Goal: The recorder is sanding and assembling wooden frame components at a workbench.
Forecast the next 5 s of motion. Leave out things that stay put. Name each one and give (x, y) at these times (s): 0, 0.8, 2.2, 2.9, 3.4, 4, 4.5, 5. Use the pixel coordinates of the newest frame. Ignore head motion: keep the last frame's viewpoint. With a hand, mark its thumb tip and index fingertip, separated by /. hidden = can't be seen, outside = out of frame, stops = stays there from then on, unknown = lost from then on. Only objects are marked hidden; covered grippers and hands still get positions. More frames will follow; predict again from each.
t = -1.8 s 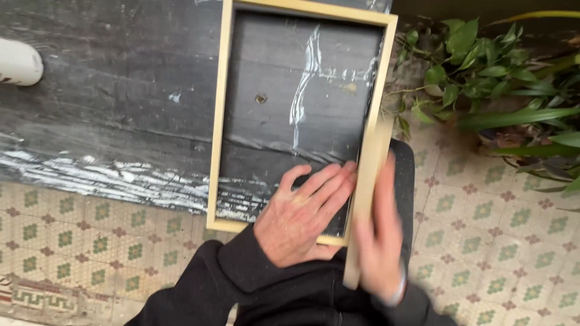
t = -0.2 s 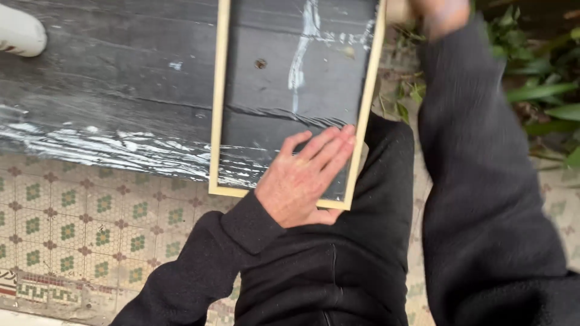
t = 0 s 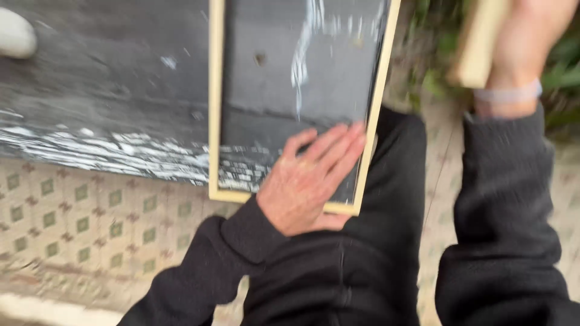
rectangular wooden frame: (295, 83) (304, 88) (306, 94) (295, 93) (291, 109) (306, 107) (325, 123) (264, 105)
wooden sanding block: hidden (388, 156) (404, 40) outside (436, 178) (443, 197) (457, 194) (377, 209)
left hand: (346, 224)/(357, 137) (347, 222)/(365, 150) (344, 223)/(364, 156) (341, 219)/(357, 149) (337, 229)/(353, 185) outside (271, 20)/(258, 6) (155, 90)/(141, 85)

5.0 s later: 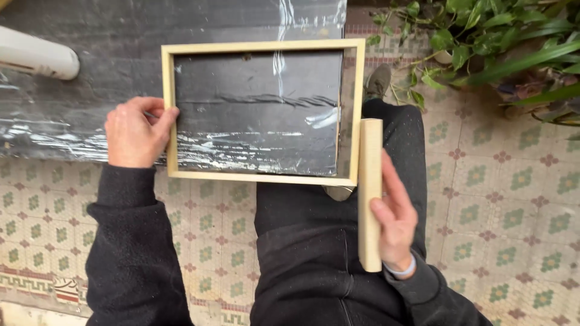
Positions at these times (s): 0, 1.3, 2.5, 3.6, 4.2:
wooden sanding block: (371, 195) (357, 115) (351, 105) (351, 176) (360, 114)
left hand: (173, 110)/(162, 108) (329, 188)/(340, 138) (333, 191)/(338, 140) (339, 191)/(341, 141) (339, 193)/(341, 142)
right hand: (378, 202)/(389, 160) (357, 112)/(370, 75) (365, 124)/(370, 81) (354, 176)/(371, 136) (358, 119)/(375, 85)

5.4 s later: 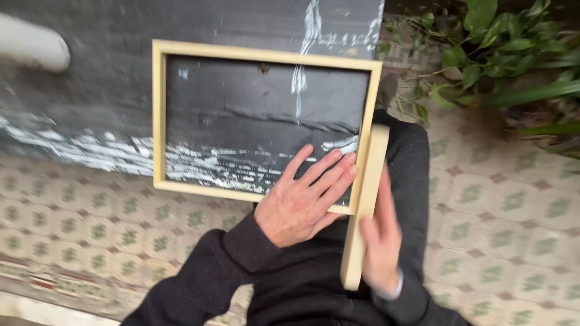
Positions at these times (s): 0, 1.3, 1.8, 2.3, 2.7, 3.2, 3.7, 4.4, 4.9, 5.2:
rectangular wooden frame: (263, 127) (276, 128) (271, 134) (276, 132) (277, 128) (270, 114) (259, 119) (261, 118) (263, 112) (266, 112)
wooden sanding block: (365, 206) (379, 200) (373, 200) (367, 149) (420, 87) (388, 180) (366, 174) (384, 113) (379, 138) (395, 60)
left hand: (340, 214)/(354, 162) (331, 219)/(342, 169) (330, 219)/(339, 171) (330, 219)/(342, 170) (331, 216)/(342, 167) (334, 207)/(343, 161) (332, 211)/(344, 160) (335, 205)/(354, 152) stops
right hand: (368, 187)/(386, 142) (370, 208)/(389, 160) (367, 205)/(382, 158) (363, 179)/(385, 128) (424, 102)/(441, 58) (402, 194)/(401, 154) (379, 188)/(380, 148) (393, 108)/(404, 67) (383, 137)/(403, 88) (399, 68)/(420, 22)

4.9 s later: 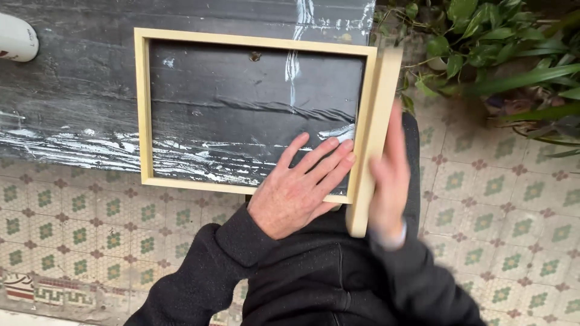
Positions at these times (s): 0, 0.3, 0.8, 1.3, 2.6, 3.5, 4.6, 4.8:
wooden sanding block: (374, 143) (388, 64) (379, 99) (371, 144) (365, 151) hidden (372, 178) (374, 137)
right hand: (379, 143)/(396, 92) (393, 72)/(411, 27) (379, 109)/(401, 56) (364, 143)/(386, 98) (360, 158)/(387, 111) unknown

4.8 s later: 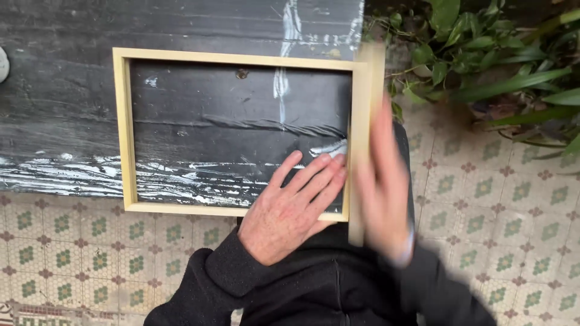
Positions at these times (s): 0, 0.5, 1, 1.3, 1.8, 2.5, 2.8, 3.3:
rectangular wooden frame: (239, 136) (236, 136) (245, 146) (246, 134) (253, 140) (278, 127) (271, 134) (260, 134)
wooden sanding block: (364, 145) (355, 84) (362, 53) (430, 88) (435, 186) (443, 180) (448, 188) (448, 170)
left hand: (328, 226)/(343, 166) (327, 228)/(339, 171) (328, 233)/(343, 175) (328, 232)/(345, 170) (340, 218)/(349, 207) (346, 227)/(371, 187) (338, 231)/(353, 221) (210, 211)/(214, 200)
right hand: (360, 160)/(382, 109) (359, 139)/(368, 95) (371, 112)/(381, 67) (429, 99)/(450, 56) (436, 188)/(446, 161) (443, 187)/(455, 159) (450, 192)/(463, 162) (457, 171)/(465, 132)

